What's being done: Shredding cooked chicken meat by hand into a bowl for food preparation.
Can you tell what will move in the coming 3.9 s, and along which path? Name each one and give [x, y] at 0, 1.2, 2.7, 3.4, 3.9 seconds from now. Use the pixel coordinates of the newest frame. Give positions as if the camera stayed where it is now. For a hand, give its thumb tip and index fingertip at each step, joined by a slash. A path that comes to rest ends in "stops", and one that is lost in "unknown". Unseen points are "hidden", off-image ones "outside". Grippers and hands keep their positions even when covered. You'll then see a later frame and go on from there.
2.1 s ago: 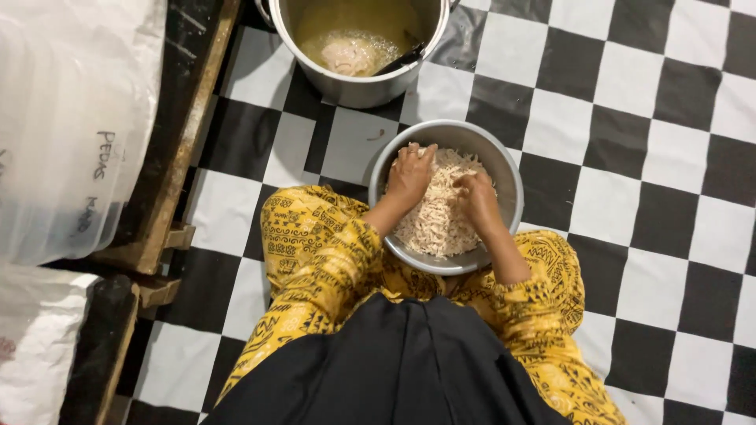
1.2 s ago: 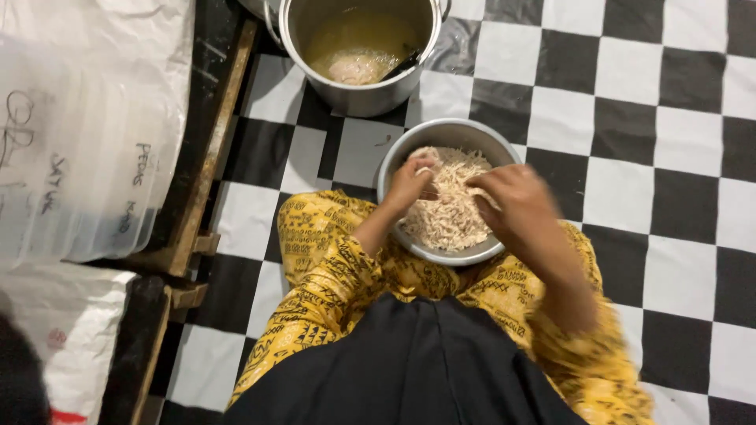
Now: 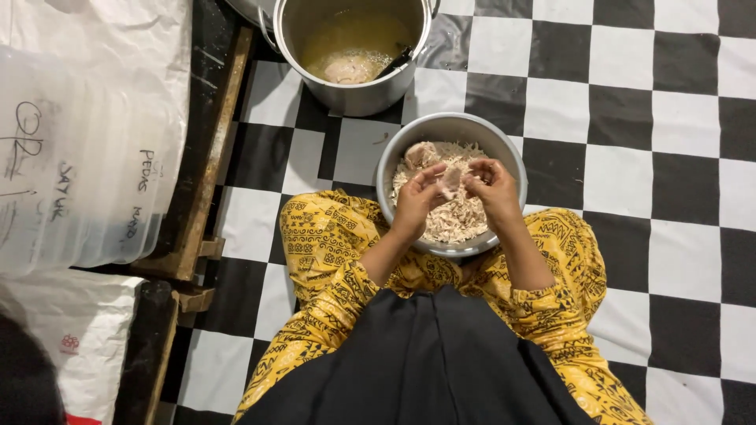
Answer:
left hand: [442, 186]/[442, 165] [454, 190]/[446, 190] [448, 191]/[443, 176] [441, 182]/[442, 169] [425, 177]/[432, 170]
right hand: [467, 181]/[476, 164] [454, 195]/[456, 186] [452, 199]/[450, 187] [448, 191]/[453, 180] [455, 193]/[458, 179]

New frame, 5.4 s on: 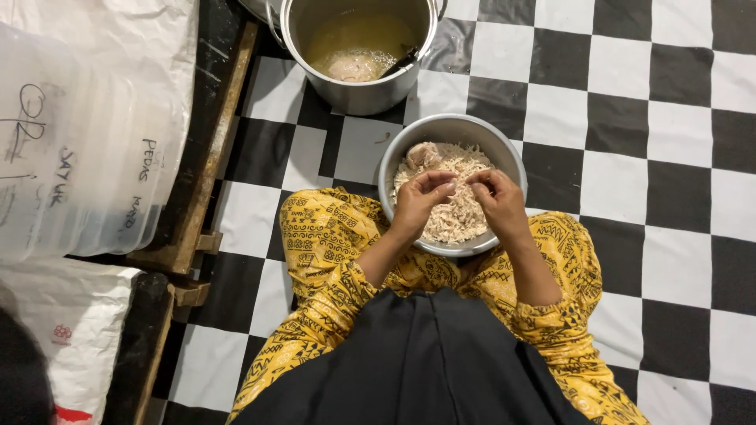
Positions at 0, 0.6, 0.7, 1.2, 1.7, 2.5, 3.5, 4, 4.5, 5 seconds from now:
left hand: [455, 187]/[452, 174] [458, 191]/[454, 175] [461, 194]/[456, 176] [459, 191]/[452, 164] [458, 187]/[448, 154] [446, 183]/[447, 178] [449, 188]/[448, 174] [441, 174]/[446, 166] [454, 189]/[453, 181] [456, 191]/[451, 176]
right hand: [473, 190]/[468, 185] [460, 195]/[463, 186] [467, 190]/[464, 185] [474, 186]/[466, 186] [478, 185]/[467, 181] [474, 185]/[476, 179] [450, 198]/[456, 171] [478, 182]/[480, 166] [456, 190]/[459, 178] [461, 198]/[463, 176]

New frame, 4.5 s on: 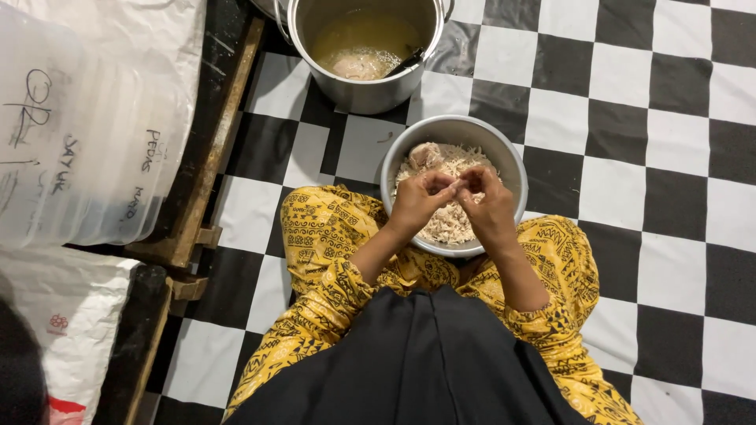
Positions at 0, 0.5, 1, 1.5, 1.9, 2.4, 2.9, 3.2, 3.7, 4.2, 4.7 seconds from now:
left hand: [457, 189]/[456, 181] [459, 190]/[455, 176] [461, 192]/[460, 178] [455, 189]/[451, 165] [457, 190]/[452, 167] [458, 189]/[454, 170] [462, 193]/[457, 167] [460, 189]/[454, 174] [453, 191]/[447, 153] [453, 190]/[444, 150] [453, 193]/[439, 149]
right hand: [459, 189]/[463, 178] [464, 198]/[467, 176] [463, 194]/[464, 186] [475, 191]/[470, 183] [476, 186]/[468, 182] [469, 192]/[473, 178] [468, 195]/[471, 173] [477, 191]/[475, 176] [458, 196]/[464, 177] [472, 185]/[467, 182] [461, 195]/[462, 183]

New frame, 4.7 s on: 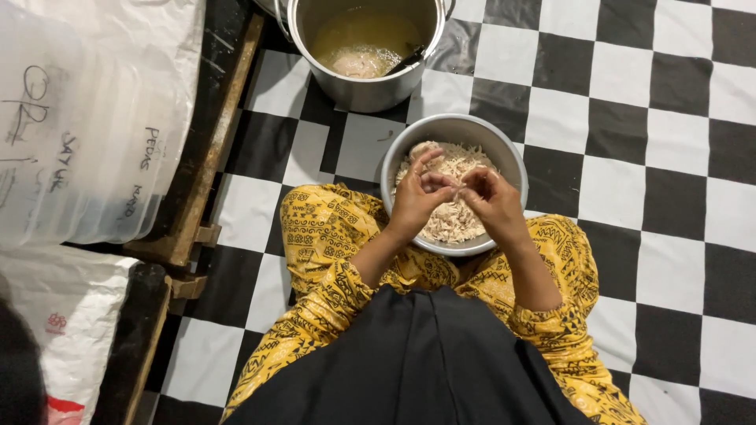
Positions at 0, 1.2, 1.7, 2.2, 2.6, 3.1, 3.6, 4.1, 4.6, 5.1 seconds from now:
small piece of cooked chicken: hidden hidden [438, 206] [452, 199] [455, 195] [448, 189] [455, 190] stops
left hand: [454, 193]/[440, 149] [459, 193]/[444, 151] [442, 217]/[443, 207] [453, 211]/[454, 193] [452, 200]/[448, 180] [446, 197]/[447, 178] [457, 199]/[455, 182] [455, 198]/[454, 176] stops
right hand: [462, 195]/[463, 183] [470, 192]/[465, 186] [483, 199]/[479, 192] [456, 211]/[460, 193] [472, 199]/[470, 186] [479, 188]/[472, 178] [470, 194]/[464, 185] [473, 192]/[466, 187] [480, 190]/[469, 186] [479, 195]/[469, 190]

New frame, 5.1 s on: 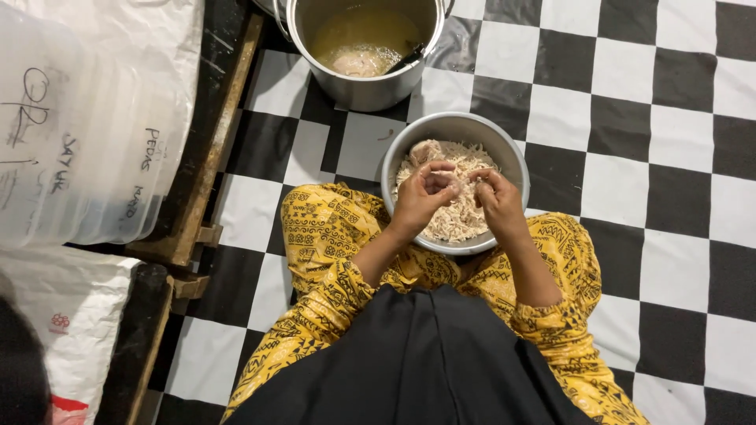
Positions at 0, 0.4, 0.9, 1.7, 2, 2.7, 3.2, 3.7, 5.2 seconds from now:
small piece of cooked chicken: hidden hidden hidden [437, 207] [454, 193] [457, 186] [457, 186] [450, 186] [457, 189]
left hand: [458, 189]/[454, 166] [460, 189]/[455, 163] [457, 189]/[455, 162] [440, 207]/[440, 207] [453, 196]/[454, 189] [459, 196]/[459, 176] [459, 194]/[459, 176] [453, 192]/[457, 174] [462, 197]/[459, 170]
right hand: [479, 189]/[469, 184] [472, 190]/[463, 180] [470, 188]/[463, 182] [484, 193]/[481, 189] [470, 208]/[473, 195] [460, 197]/[464, 184] [463, 199]/[463, 185] [457, 195]/[455, 186] [463, 196]/[468, 190]

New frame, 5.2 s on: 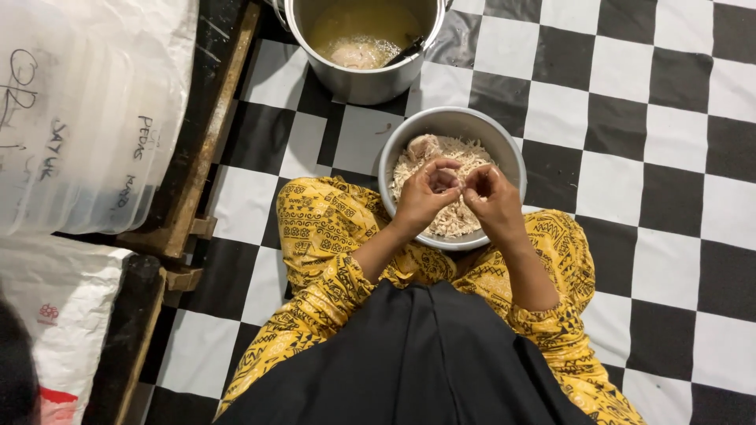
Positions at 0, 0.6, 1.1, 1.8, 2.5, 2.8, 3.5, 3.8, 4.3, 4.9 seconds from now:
small strip of cooked chicken: hidden hidden hidden hidden hidden hidden [435, 179] [464, 187] [462, 183] [459, 177]
left hand: [462, 192]/[460, 164] [460, 191]/[453, 159] [460, 190]/[450, 156] [458, 183]/[456, 161] [456, 170]/[455, 162] [459, 188]/[455, 182] [432, 192]/[445, 172] [461, 194]/[461, 178] [463, 186]/[459, 175] [462, 182]/[447, 154]
right hand: [463, 191]/[468, 185] [467, 187]/[469, 178] [477, 182]/[471, 179] [474, 181]/[471, 174] [485, 212]/[482, 202] [456, 202]/[463, 177] [465, 192]/[470, 180] [468, 194]/[470, 178] [470, 191]/[461, 178] [464, 188]/[476, 173]

